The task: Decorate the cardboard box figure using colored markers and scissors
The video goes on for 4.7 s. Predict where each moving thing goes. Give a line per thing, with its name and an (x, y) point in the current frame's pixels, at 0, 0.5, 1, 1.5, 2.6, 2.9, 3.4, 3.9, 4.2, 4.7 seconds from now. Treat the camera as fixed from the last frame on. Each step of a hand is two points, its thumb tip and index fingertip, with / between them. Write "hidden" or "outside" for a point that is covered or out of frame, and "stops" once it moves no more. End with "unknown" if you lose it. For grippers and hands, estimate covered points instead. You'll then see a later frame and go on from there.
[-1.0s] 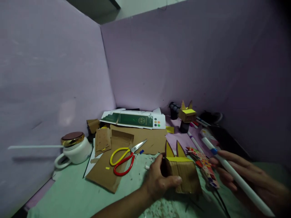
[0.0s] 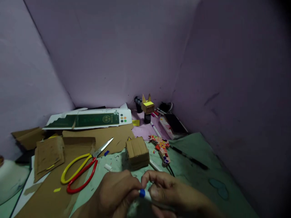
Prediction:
cardboard box head with pointed yellow ears: (137, 153) (137, 153) (137, 153) (137, 154) (142, 166) stops
white marker with blue tip: (157, 202) (162, 203) (165, 157) (158, 157) (185, 161) (184, 160) (186, 172) (184, 171) (183, 171) (183, 175)
white marker cap: (136, 161) (124, 177) (116, 164) (110, 155) stops
left hand: (136, 195)/(141, 198) (112, 168)/(115, 178) (119, 148)/(121, 147) (132, 150)/(130, 147) (141, 170)/(136, 149) (141, 171)/(137, 151) (143, 175)/(138, 152) (143, 175)/(138, 152) stops
right hand: (152, 196)/(145, 198) (155, 187)/(169, 212) (168, 154)/(165, 150) (151, 169)/(153, 151) (175, 156)/(171, 159) (169, 153)/(167, 154) (168, 164)/(166, 168) (164, 164)/(164, 168) (163, 166)/(162, 169) (158, 165)/(158, 162)

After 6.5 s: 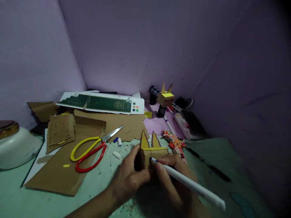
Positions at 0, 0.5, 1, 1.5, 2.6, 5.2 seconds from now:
white marker with blue tip: (186, 181) (186, 181) (186, 179) (186, 178) (205, 172) (210, 177)
right hand: (159, 163)/(157, 165) (157, 164)/(156, 167) (157, 166)/(156, 169) (158, 162)/(155, 164) (176, 155)/(175, 160) (177, 157)/(175, 163)

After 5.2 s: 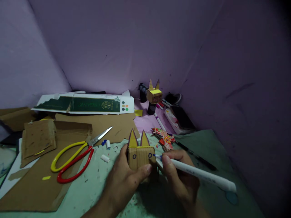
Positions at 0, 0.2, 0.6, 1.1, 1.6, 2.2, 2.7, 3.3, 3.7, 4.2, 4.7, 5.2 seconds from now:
white marker with blue tip: (195, 171) (197, 163) (193, 167) (188, 168) (185, 168) (184, 167) (185, 166) (184, 167) (184, 167) (197, 171) (175, 177) (171, 180)
right hand: (164, 156)/(162, 162) (166, 150)/(165, 156) (165, 153)/(163, 161) (163, 154)/(160, 163) (160, 156)/(157, 162) (160, 155)/(157, 162) (160, 155)/(157, 163) (160, 156)/(157, 163) (159, 154)/(156, 160) (166, 155)/(162, 158) (150, 159)/(148, 164) (147, 162)/(145, 168)

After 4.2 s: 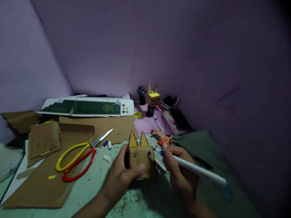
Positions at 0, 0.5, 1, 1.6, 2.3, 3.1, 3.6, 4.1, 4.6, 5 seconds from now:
white marker with blue tip: (191, 167) (172, 172) (168, 176) (167, 175) (164, 174) (166, 174) (166, 173) (165, 173) (166, 173) (174, 175)
left hand: (145, 164)/(136, 145) (140, 165)/(137, 146) (136, 168)/(135, 151) stops
right hand: (163, 153)/(160, 156) (149, 157)/(147, 162) (146, 160)/(145, 166) (145, 160)/(144, 166) (142, 160)/(141, 164) (144, 161)/(143, 167) (146, 158)/(144, 166) (145, 160)/(142, 165) (145, 160)/(143, 165) (150, 160)/(148, 165)

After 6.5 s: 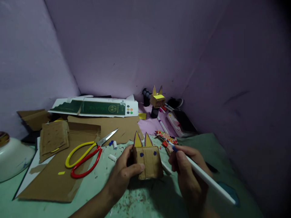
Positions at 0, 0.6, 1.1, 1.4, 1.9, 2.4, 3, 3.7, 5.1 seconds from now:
white marker with blue tip: (200, 172) (178, 172) (175, 174) (175, 177) (178, 180) (177, 178) (180, 176) (177, 176) (170, 155)
left hand: (144, 164)/(142, 148) (145, 165)/(143, 146) (145, 168)/(143, 148) (145, 168)/(142, 148) (145, 169)/(142, 147) (146, 169)/(143, 148) (145, 168)/(143, 147) (145, 168)/(142, 147) (147, 161)/(137, 143)
right hand: (175, 155)/(171, 151) (157, 161)/(152, 161) (154, 161)/(150, 162) (153, 162)/(149, 163) (156, 163)/(151, 166) (156, 163)/(151, 169) (157, 161)/(152, 166) (155, 161)/(150, 165) (157, 156)/(160, 139)

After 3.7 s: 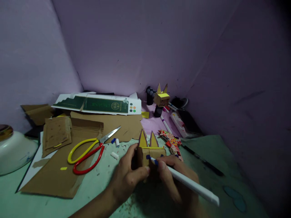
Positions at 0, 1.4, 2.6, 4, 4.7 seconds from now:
white marker with blue tip: (184, 179) (175, 156) (195, 180) (191, 179) (191, 180)
left hand: (149, 168)/(145, 146) (151, 160)/(140, 141) (150, 162)/(138, 144) (151, 162)/(140, 143) (152, 162)/(140, 144)
right hand: (160, 161)/(155, 165) (161, 156)/(164, 139) (165, 159)/(164, 165) (164, 160)/(162, 165) (163, 160)/(162, 168)

